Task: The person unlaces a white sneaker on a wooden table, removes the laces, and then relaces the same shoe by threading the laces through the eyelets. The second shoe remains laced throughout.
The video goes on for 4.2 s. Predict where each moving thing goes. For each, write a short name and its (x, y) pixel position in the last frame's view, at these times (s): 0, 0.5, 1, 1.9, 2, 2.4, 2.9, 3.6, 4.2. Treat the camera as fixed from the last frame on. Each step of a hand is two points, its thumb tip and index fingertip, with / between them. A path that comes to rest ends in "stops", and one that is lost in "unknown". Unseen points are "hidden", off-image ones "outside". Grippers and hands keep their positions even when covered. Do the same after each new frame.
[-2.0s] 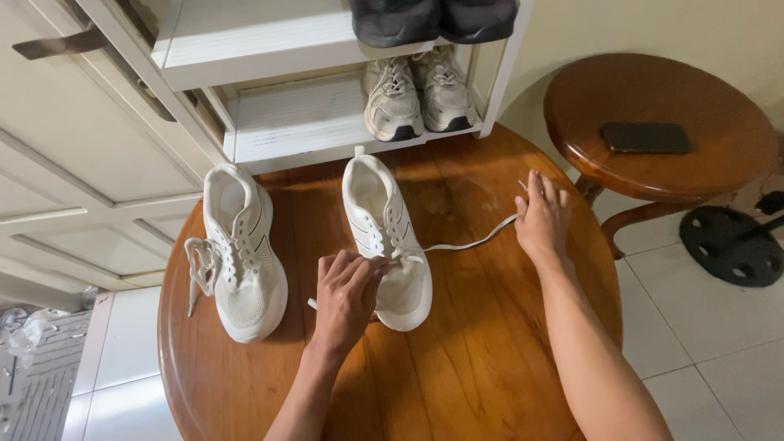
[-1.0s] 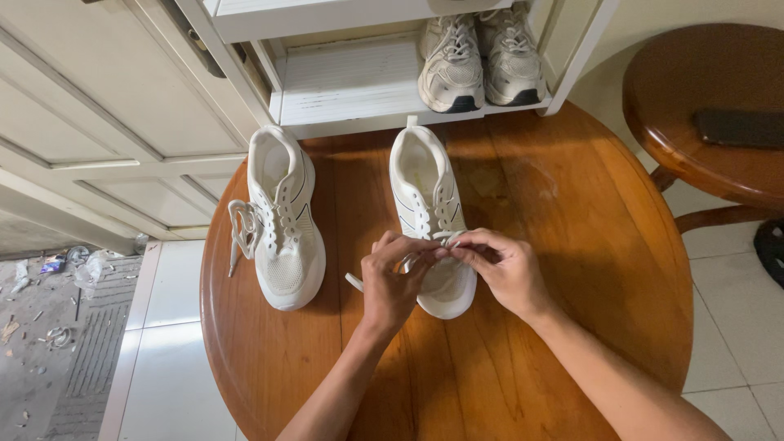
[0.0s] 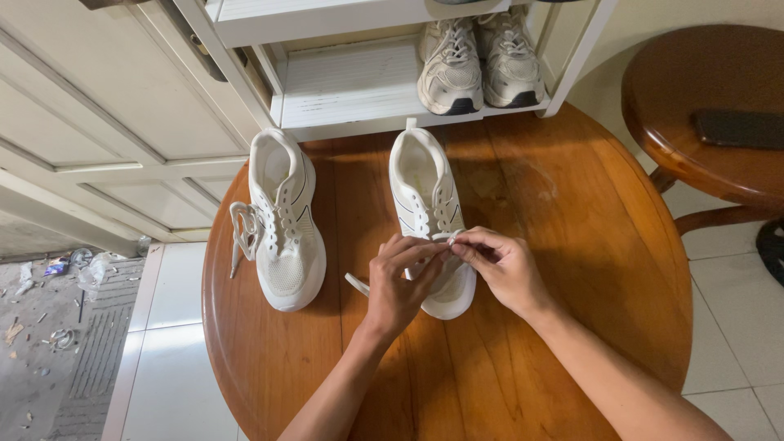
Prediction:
white shoelace: (446, 240) (447, 239) (447, 241) (465, 268) (453, 255) (433, 187) (438, 195) (455, 230) (460, 217)
left hand: (444, 259)/(446, 244) (442, 259)/(443, 245) (447, 285)/(437, 236) (449, 325)/(428, 247) (447, 335)/(425, 256) (441, 366)/(418, 291) (452, 415)/(431, 338) (452, 315)/(431, 238) (449, 281)/(437, 235)
right hand: (457, 252)/(452, 243) (455, 254)/(451, 246) (462, 247)/(456, 243) (469, 215)/(467, 213) (468, 188)/(465, 191) (465, 13)/(462, 27) outside (471, 185)/(475, 154) (470, 284)/(477, 252)

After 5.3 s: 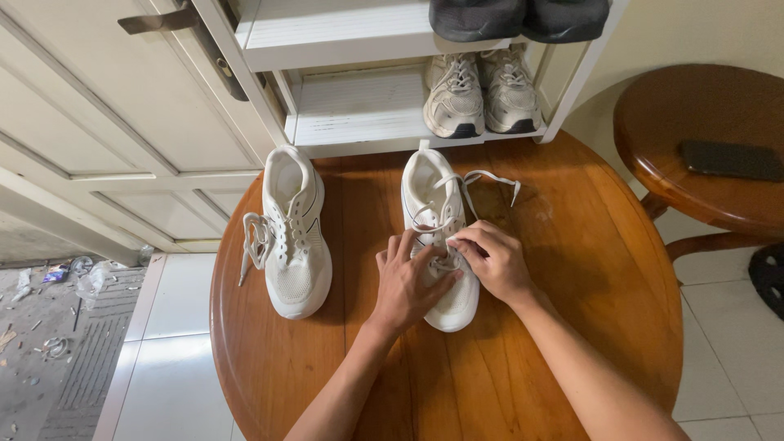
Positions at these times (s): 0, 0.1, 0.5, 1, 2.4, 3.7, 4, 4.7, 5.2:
left hand: (458, 275)/(444, 255) (453, 268)/(444, 256) (446, 263)/(440, 257) (446, 264)/(441, 261) (451, 274)/(447, 255) (440, 261)/(447, 253) (443, 260)/(444, 254) stops
right hand: (452, 242)/(459, 235) (454, 241)/(461, 234) (452, 242)/(460, 235) (458, 227)/(466, 223) (459, 262)/(463, 252) (472, 267)/(463, 256) (464, 270)/(466, 258) (467, 274)/(466, 262) (467, 272)/(467, 264)

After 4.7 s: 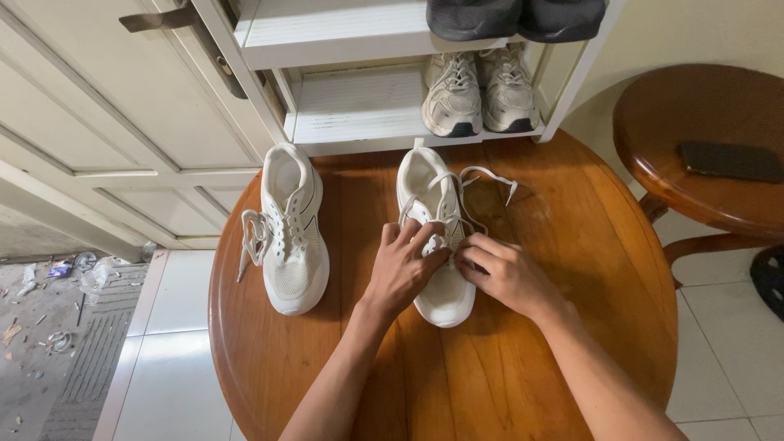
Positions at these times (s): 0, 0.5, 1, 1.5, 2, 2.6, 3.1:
left hand: (439, 262)/(446, 253) (443, 261)/(445, 249) (436, 253)/(440, 246) (432, 256)/(439, 237) (430, 258)/(433, 233) (433, 246)/(425, 232) (441, 253)/(440, 241)
right hand: (462, 270)/(461, 259) (462, 269)/(463, 261) (466, 271)/(463, 263) (466, 271)/(465, 257) (458, 276)/(465, 256) (447, 269)/(448, 243) (448, 258)/(451, 239)

